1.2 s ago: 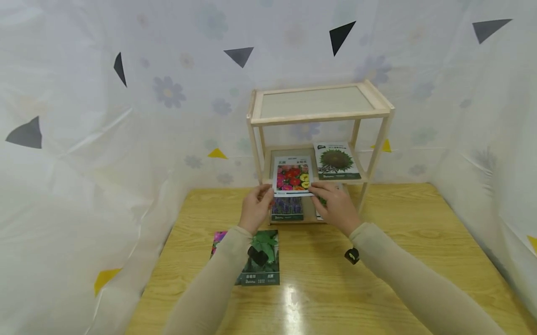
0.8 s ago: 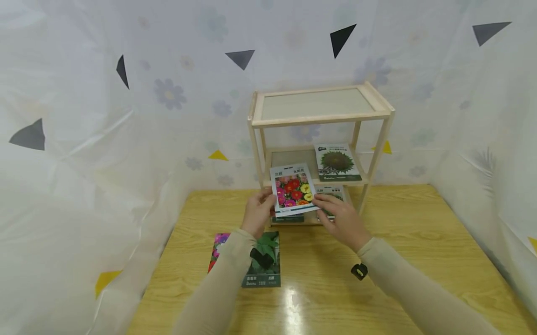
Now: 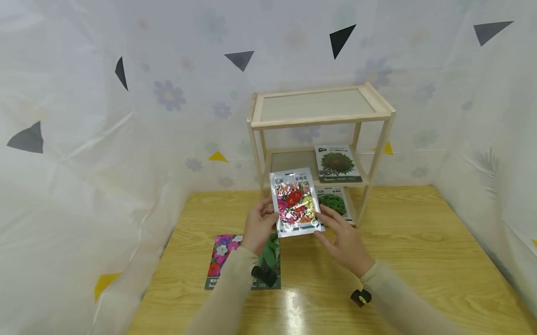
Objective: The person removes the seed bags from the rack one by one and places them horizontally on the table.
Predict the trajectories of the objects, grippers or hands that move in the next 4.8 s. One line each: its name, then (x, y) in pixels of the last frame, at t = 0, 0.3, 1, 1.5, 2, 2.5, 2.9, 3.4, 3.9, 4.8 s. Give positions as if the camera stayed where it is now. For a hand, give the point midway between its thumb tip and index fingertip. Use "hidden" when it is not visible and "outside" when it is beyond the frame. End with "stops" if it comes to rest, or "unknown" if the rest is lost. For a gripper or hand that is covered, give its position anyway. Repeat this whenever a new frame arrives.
red and yellow flower seed packet: (296, 202) (297, 208) (301, 223) (304, 238) (302, 252) (300, 259) stops
left hand: (279, 204) (281, 210) (283, 219) (287, 235) (289, 249) (295, 263) (299, 270) (299, 273) unknown
right hand: (317, 223) (319, 229) (321, 245) (322, 254) (319, 266) (318, 271) stops

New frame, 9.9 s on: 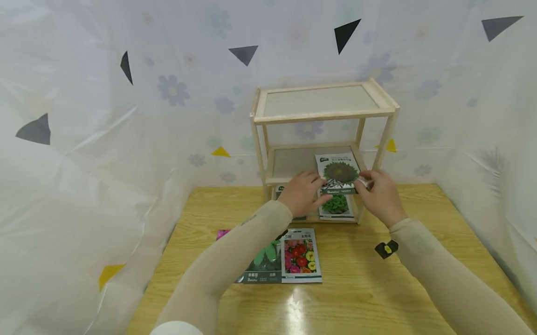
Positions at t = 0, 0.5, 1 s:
left hand: (331, 190) (331, 192) (322, 180)

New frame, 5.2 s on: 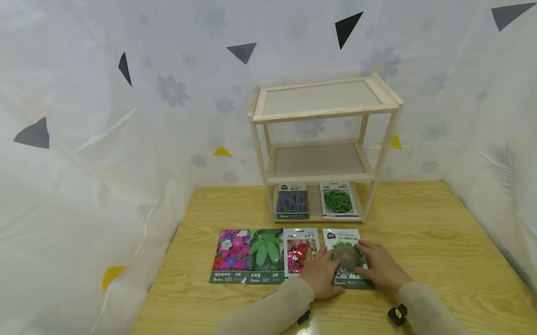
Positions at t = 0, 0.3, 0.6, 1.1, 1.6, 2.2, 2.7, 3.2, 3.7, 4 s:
left hand: (347, 275) (344, 273) (342, 272) (342, 274) (341, 273) (322, 254) (299, 229) (299, 216) stops

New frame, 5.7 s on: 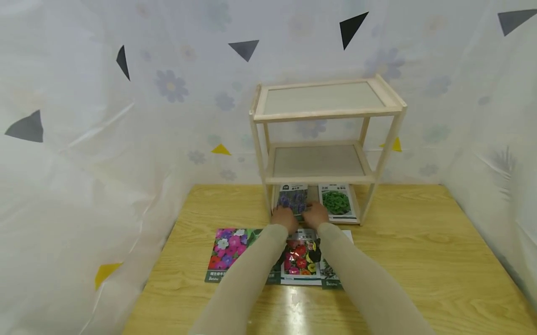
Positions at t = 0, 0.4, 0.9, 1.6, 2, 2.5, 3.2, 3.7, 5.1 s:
lavender seed packet: (293, 202) (295, 203) (299, 203) (306, 208) (314, 214) (321, 220) (336, 228) (343, 237) (363, 255)
left hand: (295, 216) (293, 208) (295, 208) (300, 213) (306, 218) (310, 223) (330, 240) (340, 252) (361, 269)
right hand: (309, 208) (312, 207) (316, 207) (324, 215) (332, 219) (341, 223) (354, 228) (361, 231) (372, 240)

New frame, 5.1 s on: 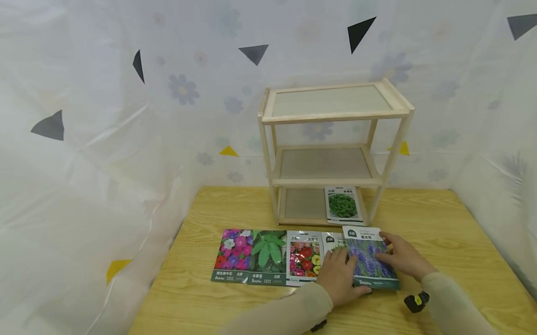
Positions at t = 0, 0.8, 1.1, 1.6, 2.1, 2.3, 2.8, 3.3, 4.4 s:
lavender seed packet: (369, 258) (383, 263) (386, 264) (387, 265) (385, 264) (385, 264) (385, 264) (385, 264) (380, 273)
left hand: (367, 272) (382, 278) (386, 280) (387, 286) (385, 286) (386, 286) (386, 285) (384, 283) (338, 219)
right hand: (379, 244) (391, 249) (395, 252) (395, 254) (393, 252) (393, 252) (392, 252) (394, 249) (351, 224)

